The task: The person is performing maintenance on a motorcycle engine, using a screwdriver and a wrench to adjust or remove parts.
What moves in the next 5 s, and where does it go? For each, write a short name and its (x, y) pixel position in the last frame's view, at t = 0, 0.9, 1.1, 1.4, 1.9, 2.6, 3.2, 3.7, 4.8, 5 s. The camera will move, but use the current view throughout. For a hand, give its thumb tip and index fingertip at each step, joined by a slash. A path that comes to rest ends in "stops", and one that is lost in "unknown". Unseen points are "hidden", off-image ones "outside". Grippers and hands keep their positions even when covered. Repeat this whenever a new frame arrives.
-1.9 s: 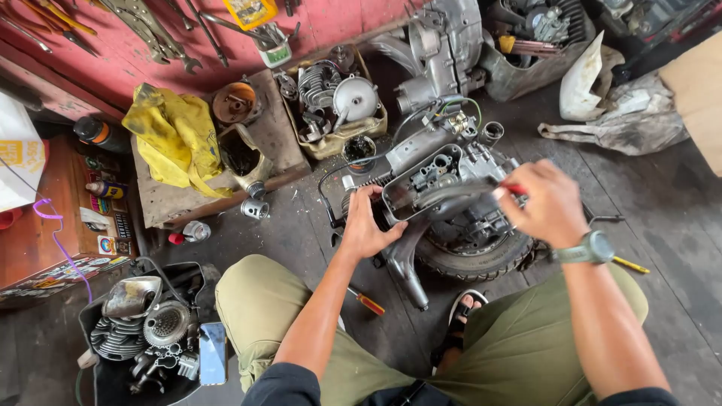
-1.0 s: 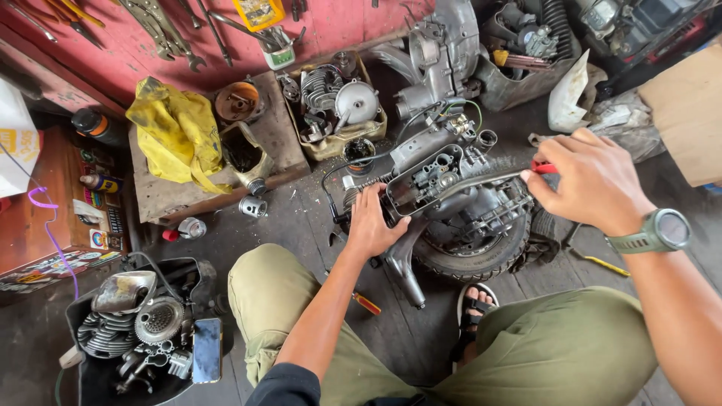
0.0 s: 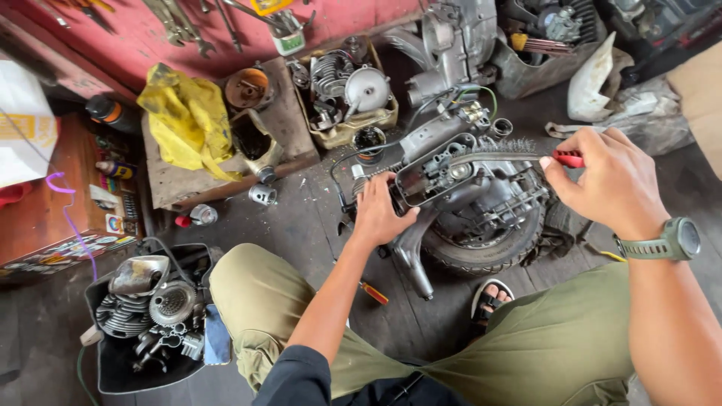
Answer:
wire brush with red handle: (526, 157) (519, 150) (512, 157) (517, 158) (524, 179) (490, 182) (501, 174) (509, 164) (524, 158) (497, 174)
right hand: (551, 163)/(568, 155) (543, 156)/(558, 150) (539, 162)/(552, 154) (546, 167)/(561, 156) (547, 188)/(558, 186) (515, 188)/(533, 185) (527, 179)/(539, 181) (530, 172)/(542, 173) (544, 165)/(556, 165) (519, 181)/(526, 180)

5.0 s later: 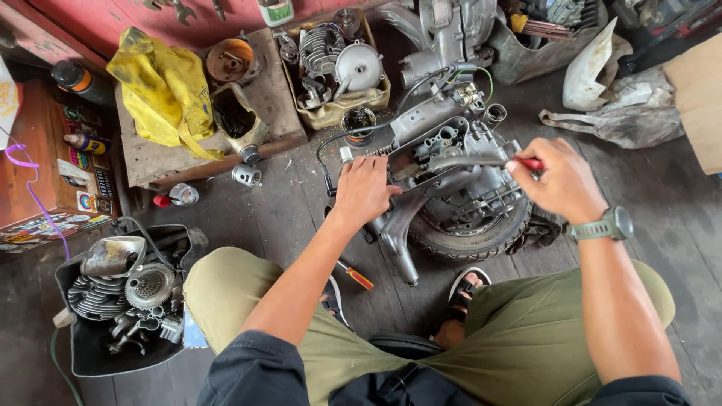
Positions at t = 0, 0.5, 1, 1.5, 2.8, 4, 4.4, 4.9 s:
wire brush with red handle: (490, 161) (488, 164) (494, 159) (488, 160) (465, 165) (461, 172) (458, 171) (464, 177)
right hand: (512, 169)/(520, 168) (511, 171)/(518, 169) (520, 166)/(530, 163) (512, 165)/(525, 162) (487, 175)/(498, 163) (480, 173)/(484, 173) (474, 175)/(477, 174) (480, 184)/(481, 183)

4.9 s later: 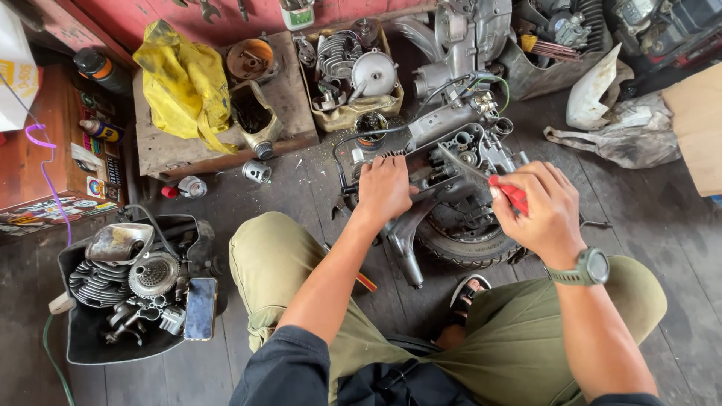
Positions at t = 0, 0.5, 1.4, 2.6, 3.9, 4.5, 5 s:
wire brush with red handle: (483, 177) (482, 177) (499, 169) (525, 147) (499, 149) (500, 147) (506, 149)
right hand: (499, 184)/(500, 182) (498, 184)/(501, 183) (517, 177)/(521, 176) (547, 170)/(558, 161) (524, 138)/(544, 146) (523, 139)/(543, 147) (529, 140)/(550, 150)

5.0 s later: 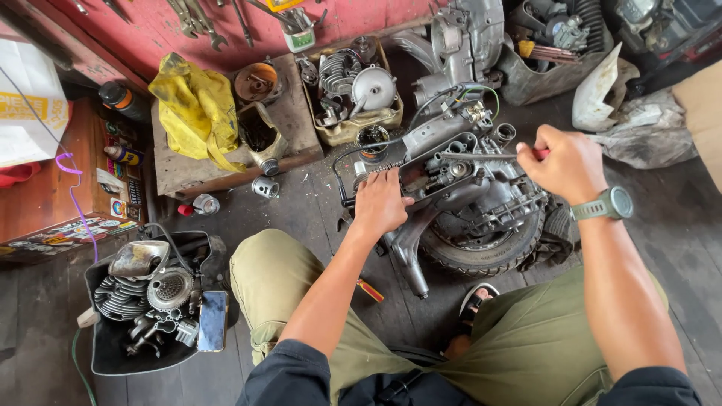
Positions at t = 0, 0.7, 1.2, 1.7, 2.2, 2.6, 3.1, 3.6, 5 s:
wire brush with red handle: (501, 157) (496, 157) (510, 152) (504, 161) (493, 173) (502, 168) (497, 174) (516, 166) (522, 164)
right hand: (524, 148)/(545, 156) (518, 151)/(539, 158) (532, 141)/(552, 158) (527, 151)/(547, 161) (516, 166)/(534, 168) (520, 163)/(538, 166) (512, 169)/(534, 173) (536, 159)/(557, 163) (542, 157)/(564, 164)

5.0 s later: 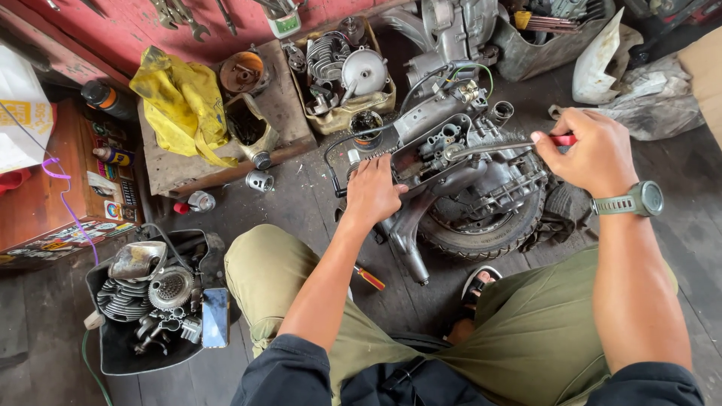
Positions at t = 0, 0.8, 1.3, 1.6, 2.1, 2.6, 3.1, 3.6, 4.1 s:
wire brush with red handle: (519, 144) (520, 145) (497, 144) (493, 144) (506, 141) (497, 131) (480, 143) (470, 137) (460, 147)
right hand: (539, 136)/(562, 142) (538, 136)/(562, 144) (515, 137)/(542, 144) (510, 139)/(535, 143) (525, 133)/(551, 140) (509, 126)/(539, 132) (493, 179)/(502, 158) (476, 169)/(487, 154) (473, 176)/(480, 162)

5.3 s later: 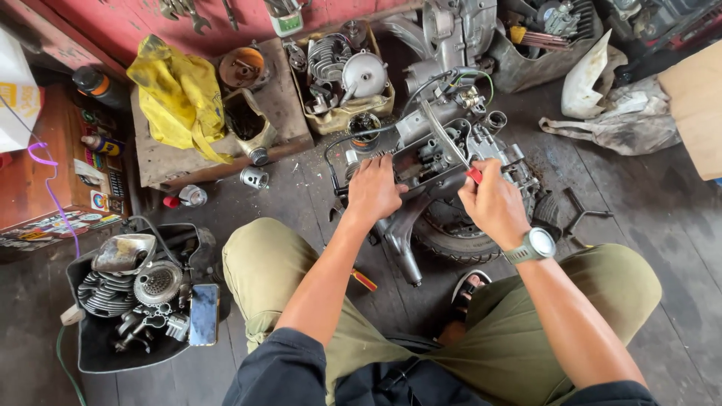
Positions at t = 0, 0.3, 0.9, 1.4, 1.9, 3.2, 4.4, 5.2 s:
wire brush with red handle: (457, 152) (464, 145) (461, 160) (474, 156) (471, 160) (463, 164) (466, 166) (508, 174)
right hand: (469, 183)/(476, 169) (470, 178)/(479, 165) (474, 185)/(482, 171) (483, 183)/(491, 170) (482, 184)/(489, 173) (478, 191)/(486, 177) (481, 189)/(490, 174) (501, 208)/(498, 203)

